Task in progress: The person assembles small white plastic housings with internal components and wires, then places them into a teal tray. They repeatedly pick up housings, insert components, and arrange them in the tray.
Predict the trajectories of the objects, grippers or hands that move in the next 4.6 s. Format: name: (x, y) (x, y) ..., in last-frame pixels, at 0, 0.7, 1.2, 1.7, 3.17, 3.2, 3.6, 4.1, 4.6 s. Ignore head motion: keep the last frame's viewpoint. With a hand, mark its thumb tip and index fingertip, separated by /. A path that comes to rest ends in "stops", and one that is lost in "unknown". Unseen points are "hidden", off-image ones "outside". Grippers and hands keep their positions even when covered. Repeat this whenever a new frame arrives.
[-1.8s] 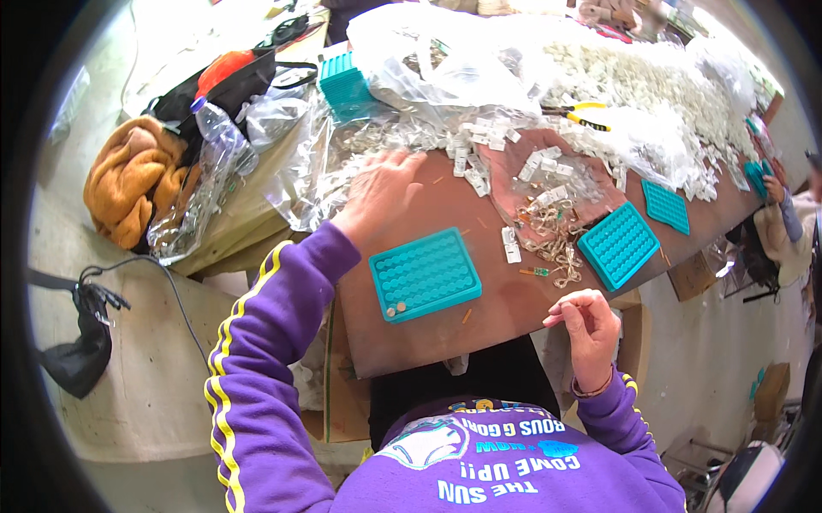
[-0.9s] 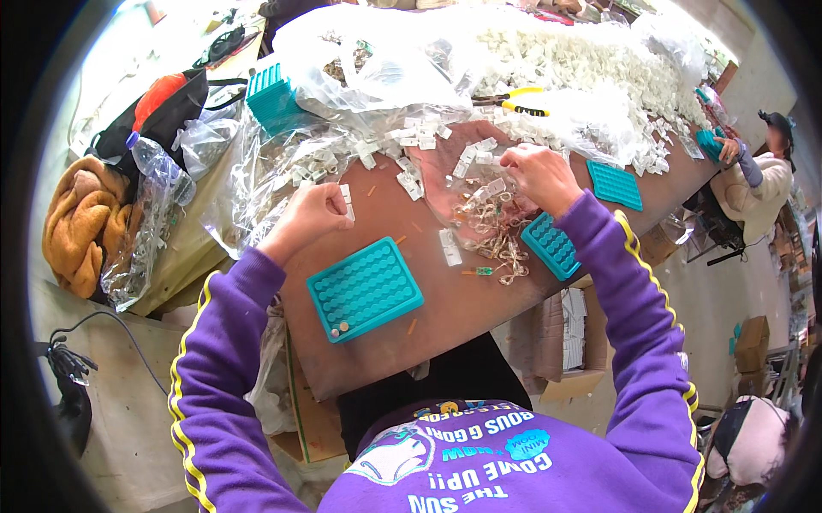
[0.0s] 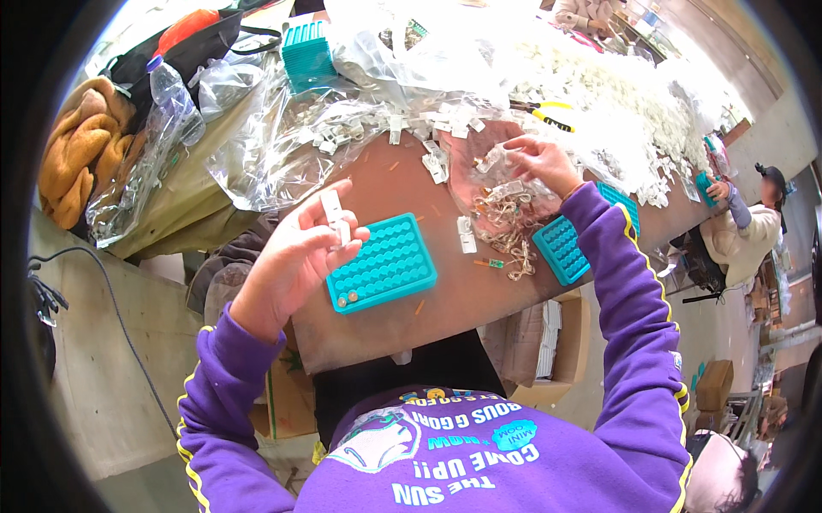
white hinged plastic housing: (337, 218) (335, 323) (365, 321) (355, 298) (382, 310) (382, 310) (383, 310) (385, 308) hidden
coiled LED wire with circuit board: hidden hidden (503, 183) (433, 302) (439, 343) (442, 343) (436, 353) stops
left hand: (334, 237)/(348, 189) (333, 323)/(344, 297) (376, 307)/(390, 286) (380, 282)/(395, 262) (416, 298)/(424, 295) (416, 298)/(423, 295) (416, 303)/(426, 305) (417, 300)/(424, 302) (419, 298)/(433, 302)
right hand: (507, 155)/(503, 147) (509, 183)/(496, 177) (499, 165)/(496, 166) (438, 285)/(429, 286) (441, 306)/(429, 300) (441, 305)/(429, 300) (447, 304)/(436, 298) (443, 307)/(431, 292) (444, 299)/(435, 291)

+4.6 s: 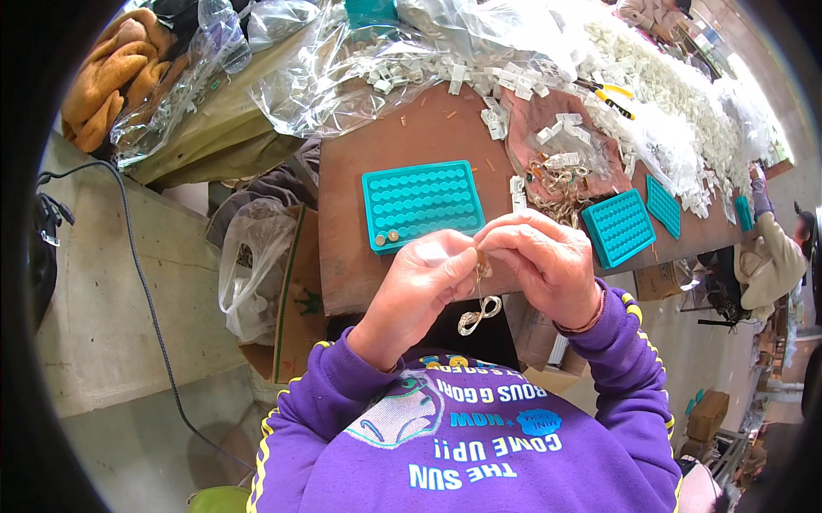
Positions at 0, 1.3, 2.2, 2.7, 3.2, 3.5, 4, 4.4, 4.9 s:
white hinged plastic housing: hidden (418, 249) (417, 254) (416, 256) (440, 238) (446, 237) (473, 277) (448, 241) (450, 247)
coiled LED wire with circuit board: (479, 309) (482, 291) (481, 300) (503, 255) (480, 282) (467, 283) (472, 340) (462, 288) (467, 290)
left hand: (468, 246)/(480, 255) (455, 239)/(470, 242) (461, 243)/(478, 245) (454, 244)/(461, 226) (447, 258)/(441, 226) (451, 267)/(436, 250) (468, 292)/(460, 279) (449, 260)/(437, 250) (444, 265)/(436, 255)
right hand: (495, 252)/(488, 241) (489, 248)/(493, 239) (488, 262)/(487, 247) (483, 251)/(486, 237) (480, 253)/(468, 251) (465, 259)/(458, 261) (470, 287)/(476, 277) (463, 276)/(462, 271) (465, 275)/(467, 273)

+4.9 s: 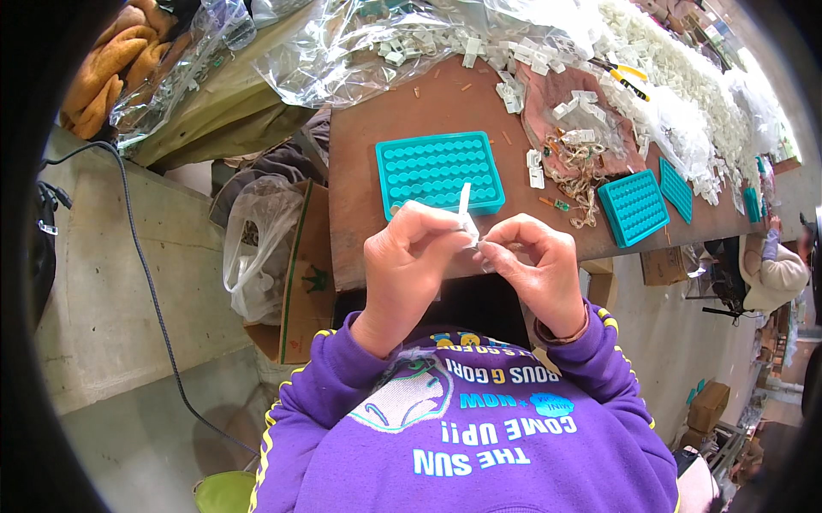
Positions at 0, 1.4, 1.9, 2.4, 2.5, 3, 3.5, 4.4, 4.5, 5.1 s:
white hinged plastic housing: (467, 218) (369, 202) (373, 200) (389, 204) (389, 203) (386, 201) (362, 199) (341, 199) (336, 199) (332, 200)
teal battery tray: (439, 173) (439, 173) (439, 173) (439, 173) (439, 173) (439, 173) (439, 175) (639, 121) (666, 160) (675, 190)
button cell battery: (394, 209) (394, 209) (392, 211) (378, 211) (375, 211) hidden hidden hidden hidden hidden
left hand: (461, 237)/(453, 227) (355, 216)/(363, 209) (358, 215)/(366, 207) (373, 216)/(377, 209) (372, 215)/(377, 208) (364, 211)/(373, 209) (343, 210)/(354, 203) (323, 213)/(345, 200) (320, 211)/(342, 202) (317, 213)/(337, 204)
right hand: (483, 248)/(485, 246) (420, 200)/(421, 192) (412, 201)/(410, 198) (407, 221)/(393, 213) (410, 224)/(394, 215) (404, 231)/(375, 211) (447, 222)/(405, 139) (664, 153)/(668, 146) (675, 189)/(681, 181) (642, 231)/(636, 234)

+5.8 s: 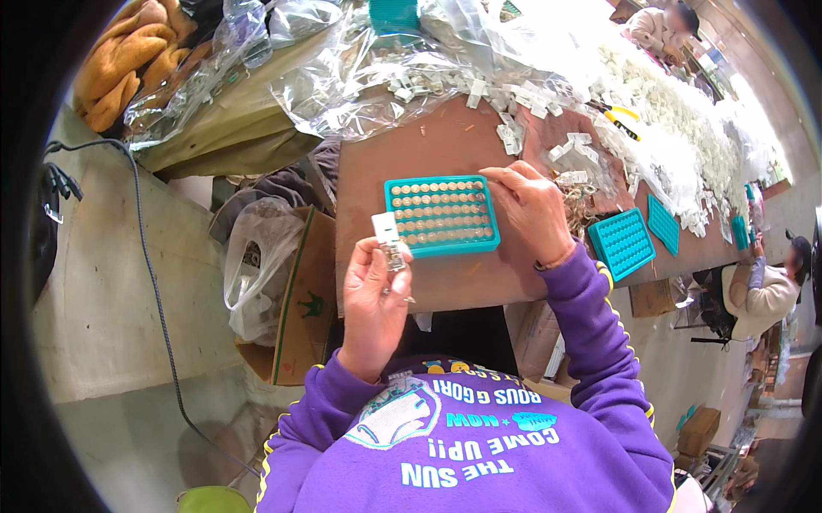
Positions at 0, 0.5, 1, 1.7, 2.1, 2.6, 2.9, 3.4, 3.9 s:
white hinged plastic housing: (389, 241) (420, 241) (434, 255) (450, 274) (446, 277) (444, 284) (454, 281) (470, 285) (477, 282)
coiled LED wire with circuit board: (401, 295) (415, 291) (422, 305) (433, 324) (431, 319) (436, 322) (449, 314) (456, 321) (475, 307)
button cell battery: hidden (473, 208) (433, 260) hidden hidden hidden hidden hidden hidden
left hand: (370, 250)/(382, 242) (402, 252)/(409, 246) (422, 265)/(424, 263) (428, 271)/(447, 266) (425, 271)/(443, 266) (424, 267)/(451, 261) (428, 270)/(465, 260) (450, 280)/(463, 274) (461, 281)/(467, 270)
right hand: (499, 188)/(491, 175) (478, 211)/(480, 202) (447, 268)/(442, 255) (450, 262)/(449, 248) (455, 281)/(448, 262) (451, 295)/(444, 273) (462, 289)/(453, 266) (517, 257)/(517, 232) (558, 172)/(553, 164)

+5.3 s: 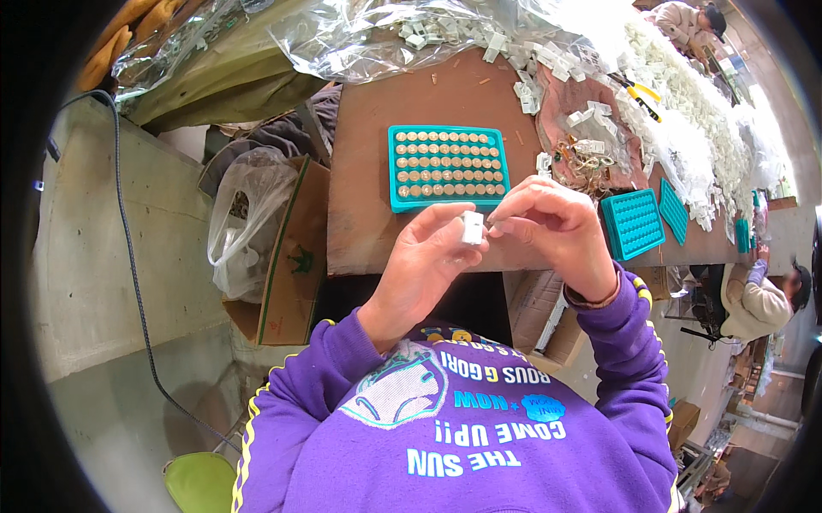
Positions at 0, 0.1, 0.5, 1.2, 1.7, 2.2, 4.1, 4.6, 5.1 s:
white hinged plastic housing: (473, 228) (474, 230) (483, 245) (478, 231) (476, 231) (525, 322) hidden hidden hidden
white hinged plastic housing: hidden hidden hidden hidden hidden hidden (410, 174) (438, 188) (403, 209)
coiled LED wire with circuit board: hidden hidden hidden hidden hidden hidden (573, 91) (539, 133) (499, 239)
left hand: (448, 221)/(468, 208) (449, 221)/(470, 207) (469, 226)/(485, 211) (460, 219)/(479, 211) (457, 219)/(477, 214) (504, 326)/(519, 321) (396, 147)/(415, 134) (475, 188)/(472, 170) (459, 202)/(454, 185)
right hand: (505, 228)/(498, 215) (505, 230)/(490, 214) (495, 247)/(477, 225) (493, 229)/(497, 224) (494, 231)/(496, 227) (572, 223)/(574, 213) (586, 90)/(582, 90) (565, 131)/(550, 132) (527, 238)/(530, 222)

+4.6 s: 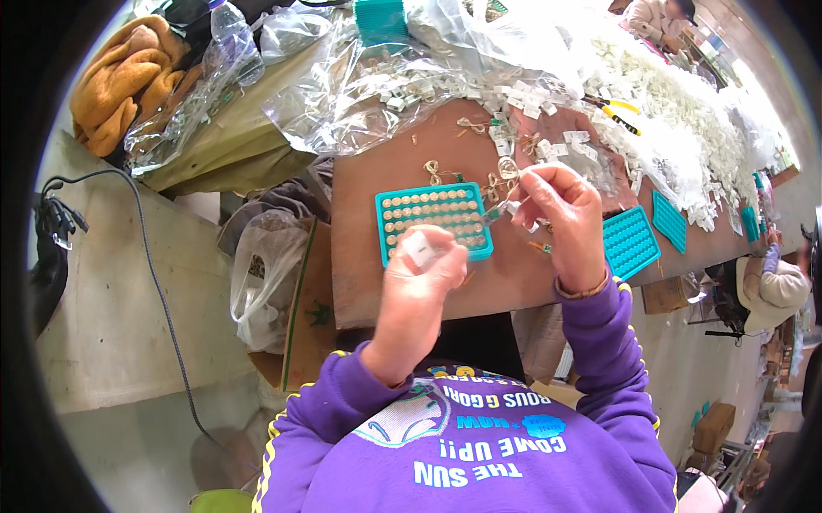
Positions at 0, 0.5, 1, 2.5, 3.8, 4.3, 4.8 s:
white hinged plastic housing: (419, 249) (388, 272) (397, 276) (403, 276) (443, 269) (446, 272) (476, 309)
coiled LED wire with circuit board: (506, 182) (474, 288) (462, 285) (466, 274) (488, 318) (491, 320) (476, 376)
left hand: (450, 245)/(449, 227) (436, 260)/(429, 246) (441, 263)/(435, 255) (455, 279)/(444, 258) (450, 294)/(432, 276) (448, 292)/(434, 280) (471, 328)/(463, 309)
right hand: (529, 176)/(517, 179) (501, 284)/(500, 270) (466, 283)/(472, 276) (475, 288)/(469, 280) (472, 285)/(464, 287) (473, 288)/(467, 291) (472, 324)/(481, 306)

